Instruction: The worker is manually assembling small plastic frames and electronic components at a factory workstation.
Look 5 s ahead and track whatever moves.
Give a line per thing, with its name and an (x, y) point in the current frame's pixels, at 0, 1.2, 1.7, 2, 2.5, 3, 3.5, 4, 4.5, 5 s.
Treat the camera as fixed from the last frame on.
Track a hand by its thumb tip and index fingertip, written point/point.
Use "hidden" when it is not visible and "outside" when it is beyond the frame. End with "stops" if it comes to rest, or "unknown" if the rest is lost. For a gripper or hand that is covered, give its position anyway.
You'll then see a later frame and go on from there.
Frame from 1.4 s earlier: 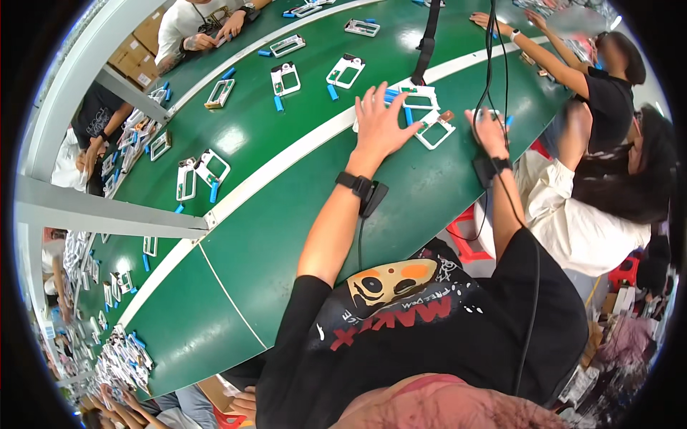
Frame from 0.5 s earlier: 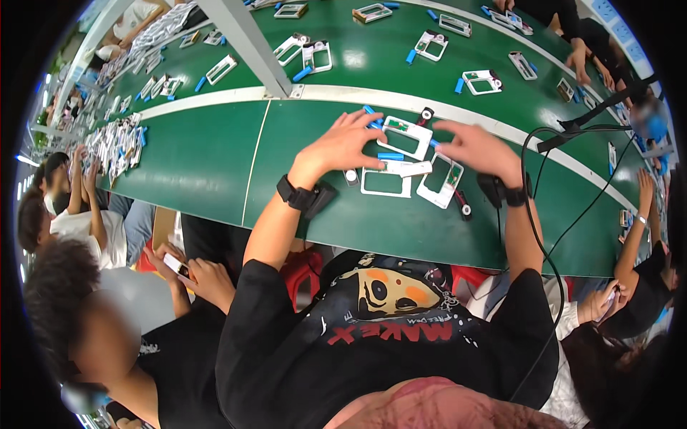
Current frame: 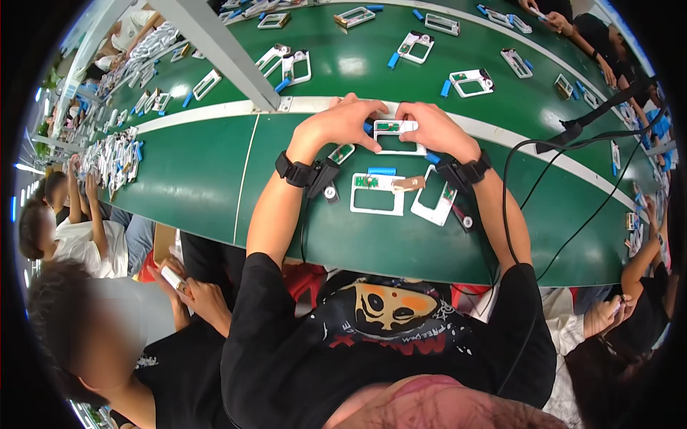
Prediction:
white plastic frame with circuit board and blue battery: (398, 137) (483, 49) (494, 71) (477, 70) (504, 56) (505, 58) (517, 73) (511, 76) (509, 83) (498, 74)
left hand: (376, 139)/(381, 118) (501, 291)/(526, 267) (525, 273)/(534, 271) (533, 275)/(539, 268) (479, 83)/(445, 42) (463, 92)/(468, 78) (460, 85)/(458, 73) (453, 72)/(453, 57) (460, 70)/(458, 50) (471, 76)/(461, 61)
right hand: (405, 134)/(402, 118) (472, 50)/(458, 40) (484, 70)/(472, 61) (454, 72)/(457, 54) (476, 79)/(496, 51) (477, 82)/(503, 54) (483, 90)/(518, 58) (479, 90)/(515, 63) (484, 95)/(520, 67) (504, 85)/(532, 64)

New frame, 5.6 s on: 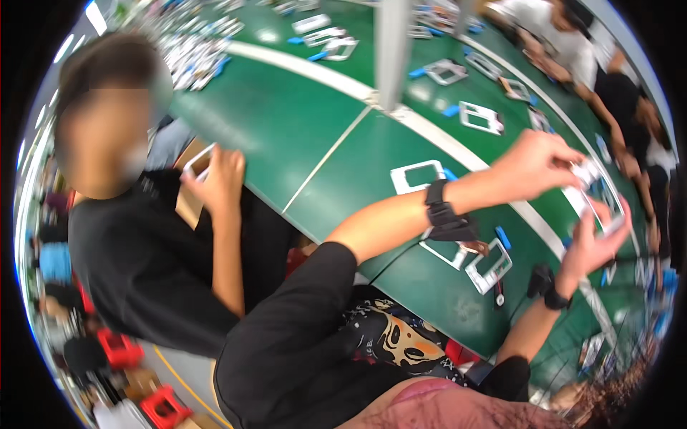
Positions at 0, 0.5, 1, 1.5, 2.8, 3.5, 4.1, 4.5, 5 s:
white plastic frame with circuit board and blue battery: (598, 195) (589, 195) (582, 196) (576, 193) (562, 184) (522, 172) stops
white plastic frame with circuit board and blue battery: (419, 178) (419, 178) (419, 178) (419, 178) (419, 178) (419, 178) (427, 183) (462, 160) (574, 163)
left hand: (572, 186)/(577, 165) (556, 167)/(559, 148) (555, 163)/(550, 158) (551, 160)/(545, 161) (540, 155)/(539, 146) (515, 109)/(516, 84) (504, 119)/(505, 92) (503, 128)/(507, 97) (536, 168)/(536, 141)
right hand: (586, 201)/(615, 191) (561, 194)/(597, 184) (557, 193)/(593, 184) (552, 191)/(583, 174) (535, 195)/(569, 161) (516, 185)/(537, 163) (430, 194)/(430, 155) (464, 185)/(469, 141) (548, 173)/(583, 153)

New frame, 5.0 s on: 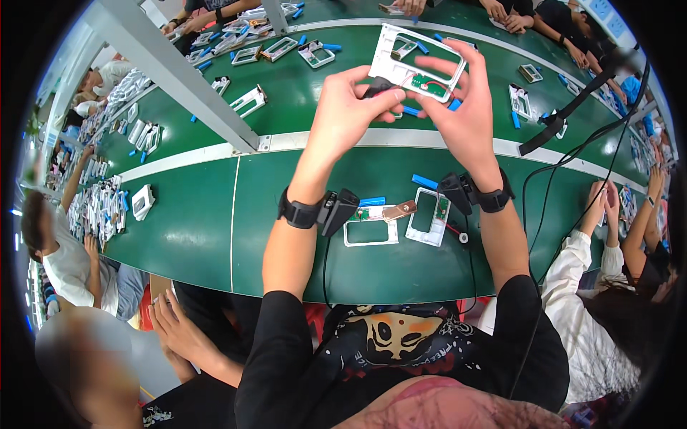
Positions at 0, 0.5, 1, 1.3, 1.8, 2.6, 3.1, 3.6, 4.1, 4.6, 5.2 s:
white plastic frame with circuit board and blue battery: (418, 63) (423, 69) (440, 85) (448, 90) (452, 89) (450, 89) (461, 83) (448, 87) (442, 94) (440, 92) (428, 94)
left hand: (402, 96)/(390, 71) (394, 80)/(381, 79) (392, 97)/(408, 87) (402, 103)/(411, 93) (412, 93)/(404, 78) (411, 78)/(399, 58) (416, 100)/(415, 77) (401, 88)/(402, 73) (406, 80)/(405, 73) (413, 81)/(408, 77) (411, 85)/(409, 85)
right hand: (417, 92)/(441, 43) (420, 98)/(442, 49) (429, 99)/(459, 56) (437, 102)/(465, 60) (445, 101)/(474, 60) (452, 103)/(484, 64) (460, 96)/(486, 60) (448, 99)/(469, 61) (440, 105)/(467, 68) (442, 105)/(469, 72) (443, 103)/(465, 67)

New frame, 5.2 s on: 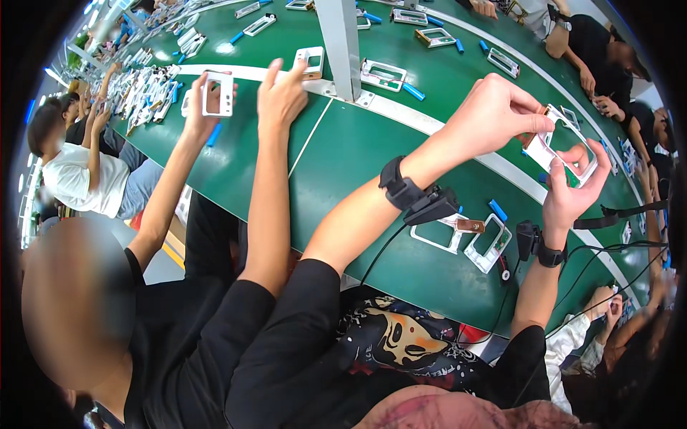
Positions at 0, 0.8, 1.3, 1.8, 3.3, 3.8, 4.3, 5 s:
white plastic frame with circuit board and blue battery: (560, 147) (543, 138) (478, 99) (449, 93) (404, 73) stops
white plastic frame with circuit board and blue battery: (437, 232) (437, 232) (437, 232) (437, 232) (532, 100) (555, 121) (567, 128) (578, 136)
left hand: (546, 128)/(541, 124) (542, 120)/(535, 118) (459, 86)/(463, 84) (426, 81)/(416, 72) (519, 114)/(515, 72) (533, 122)/(528, 91) (543, 126)/(542, 115) (557, 140)/(560, 133)
right hand: (557, 156)/(589, 138) (538, 155)/(560, 114) (470, 117)/(486, 87) (450, 112)/(471, 83) (516, 127)/(527, 123) (554, 139)/(571, 120) (568, 145)/(587, 112) (570, 148)/(589, 126)

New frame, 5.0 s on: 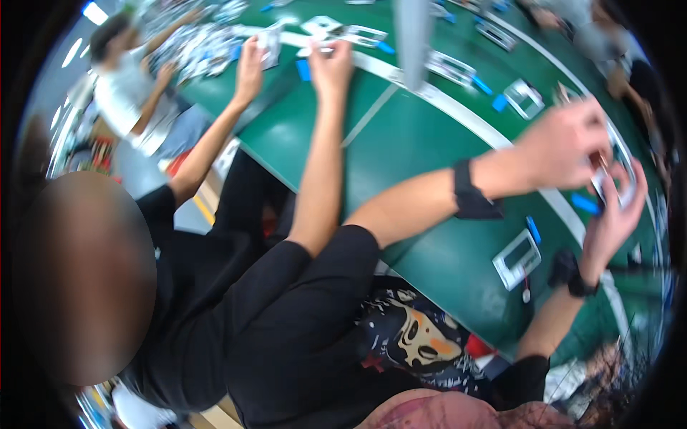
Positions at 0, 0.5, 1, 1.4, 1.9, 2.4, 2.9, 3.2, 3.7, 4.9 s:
white plastic frame with circuit board and blue battery: (614, 166) (608, 177) (611, 178) (616, 185) (622, 190) (616, 189) (618, 178) (616, 178) (615, 175) (607, 185)
left hand: (595, 166)/(599, 159) (579, 162)/(592, 147) (585, 153)/(600, 135) (591, 148)/(599, 121) (579, 151)/(589, 114) (590, 154)/(600, 120) (604, 161)/(616, 136) (600, 154)/(615, 122) (591, 151)/(610, 119) (578, 154)/(598, 124)
right hand: (605, 177)/(626, 159) (596, 185)/(628, 158) (597, 184)/(631, 167) (600, 193)/(635, 176) (605, 194)/(640, 180) (602, 195)/(636, 180) (612, 189)/(639, 182) (610, 186)/(636, 175) (600, 182)/(635, 174) (582, 179)/(618, 171)

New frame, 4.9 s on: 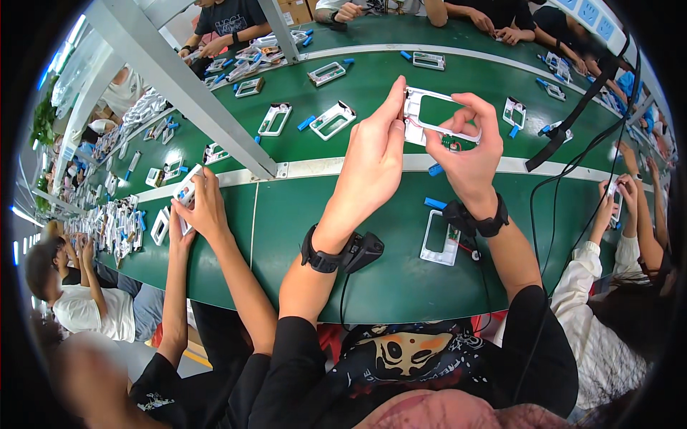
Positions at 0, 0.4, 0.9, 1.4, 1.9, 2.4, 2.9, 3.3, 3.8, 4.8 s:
white plastic frame with circuit board and blue battery: (442, 119) (442, 116) (442, 118) (428, 119) (417, 123) (414, 135) (400, 127) (378, 126) stops
white plastic frame with circuit board and blue battery: (441, 238) (441, 238) (441, 238) (441, 238) (441, 238) (441, 238) (441, 238) (441, 238) (446, 238) (377, 122)
left hand: (400, 122)/(402, 79) (403, 121)/(405, 79) (415, 128)/(412, 83) (408, 122)/(403, 94) (398, 118)/(397, 105) (397, 133)/(399, 117) (375, 129)/(376, 116) (332, 122)/(330, 115) (337, 117)/(338, 112) (371, 122)/(378, 111)
right hand: (432, 132)/(454, 93) (429, 132)/(452, 91) (428, 128)/(448, 89) (426, 135)/(432, 84) (433, 150)/(430, 111) (435, 159)/(429, 121) (415, 147)/(414, 115) (406, 138)/(413, 105) (456, 222)/(454, 191) (423, 117)/(428, 98)

